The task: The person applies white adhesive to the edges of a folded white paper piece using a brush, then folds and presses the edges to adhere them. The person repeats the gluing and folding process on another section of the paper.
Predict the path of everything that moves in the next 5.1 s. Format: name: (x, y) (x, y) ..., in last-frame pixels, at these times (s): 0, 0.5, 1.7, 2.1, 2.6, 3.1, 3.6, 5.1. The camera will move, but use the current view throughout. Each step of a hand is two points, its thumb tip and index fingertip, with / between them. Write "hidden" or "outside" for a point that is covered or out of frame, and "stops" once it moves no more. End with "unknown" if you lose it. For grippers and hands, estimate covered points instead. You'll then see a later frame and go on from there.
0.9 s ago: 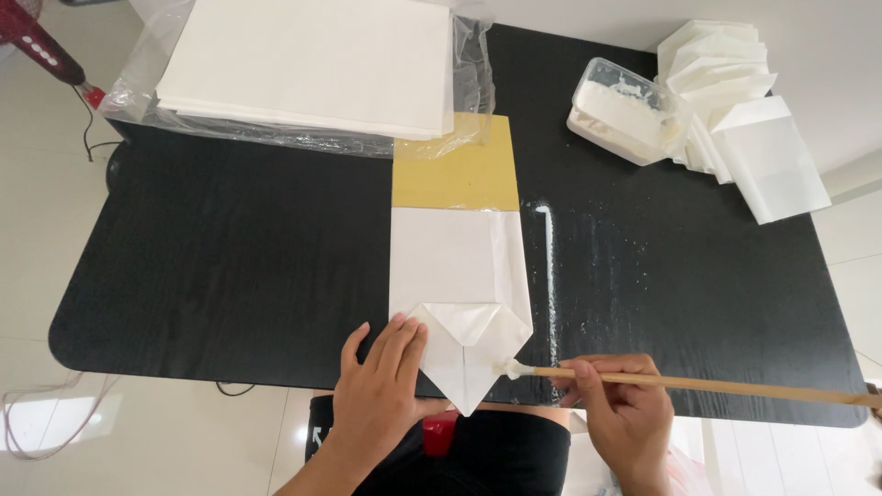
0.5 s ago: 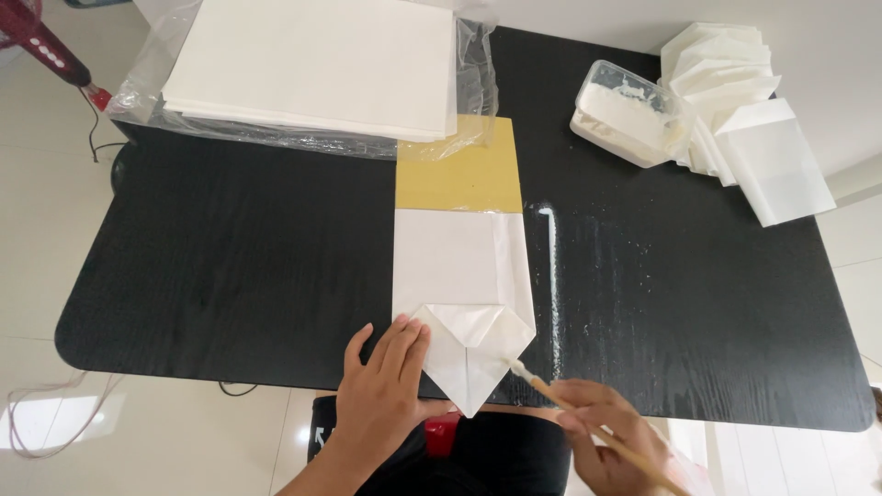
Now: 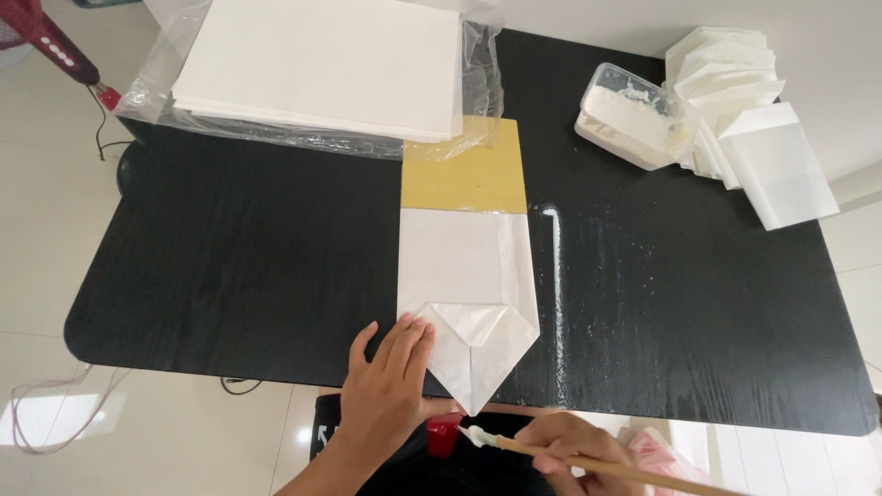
wooden glue brush: (609, 468) (576, 455) (693, 418) (672, 412) (667, 402) (690, 417) (729, 418) (770, 407)
right hand: (539, 460)/(546, 450) (529, 435)/(532, 437) (593, 393)/(611, 396) (552, 389)/(570, 393) (543, 395)/(559, 395) (565, 402)/(580, 407) (574, 379)/(590, 385) (628, 359)/(639, 367)

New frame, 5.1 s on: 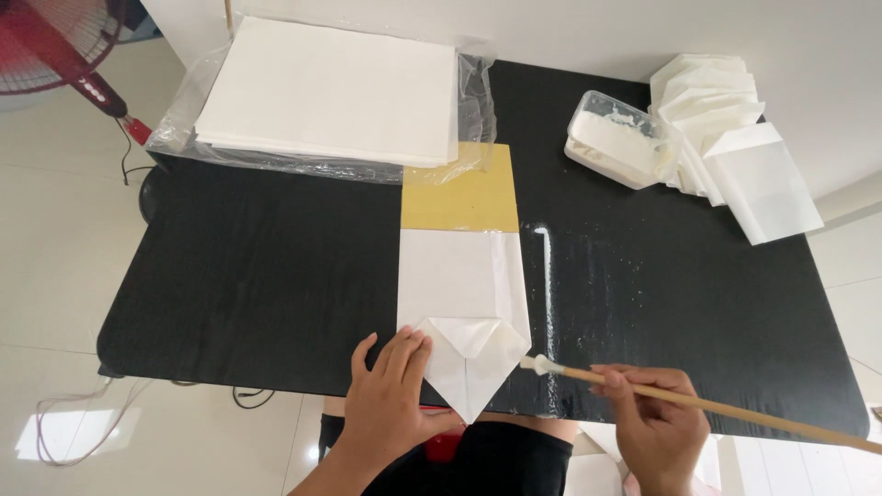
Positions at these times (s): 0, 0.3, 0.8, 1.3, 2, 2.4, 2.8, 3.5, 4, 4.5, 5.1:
wooden glue brush: (703, 404) (722, 353) (695, 191) (650, 180) (679, 181) stops
folded white paper bag: (462, 313) (463, 308) (463, 301) (465, 300) (457, 306) (447, 313) (452, 312) (458, 352) (463, 362) (430, 289) (427, 297)
yellow cardboard template: (459, 193) (459, 193) (459, 193) (459, 193) (459, 193) (455, 205) (468, 197) (453, 262) (462, 268) (489, 207) (527, 233)
left hand: (468, 416)/(431, 345) (463, 393)/(437, 332) (472, 356)/(450, 313) (475, 351)/(467, 334) (469, 398)/(469, 362) (459, 404)/(459, 363) (454, 395)/(457, 360) (458, 383)/(448, 354) (446, 358)/(433, 324) (447, 319)/(432, 329) (423, 310)/(424, 326)
right hand: (610, 368)/(621, 376) (646, 311)/(655, 307) (653, 163)/(662, 163) (615, 173)/(635, 157) (529, 248)/(536, 245) (473, 181)/(498, 154) (489, 162)/(513, 151) (457, 231)/(472, 191) (455, 181)/(495, 193) (539, 118)/(573, 162) (636, 166)/(647, 225)

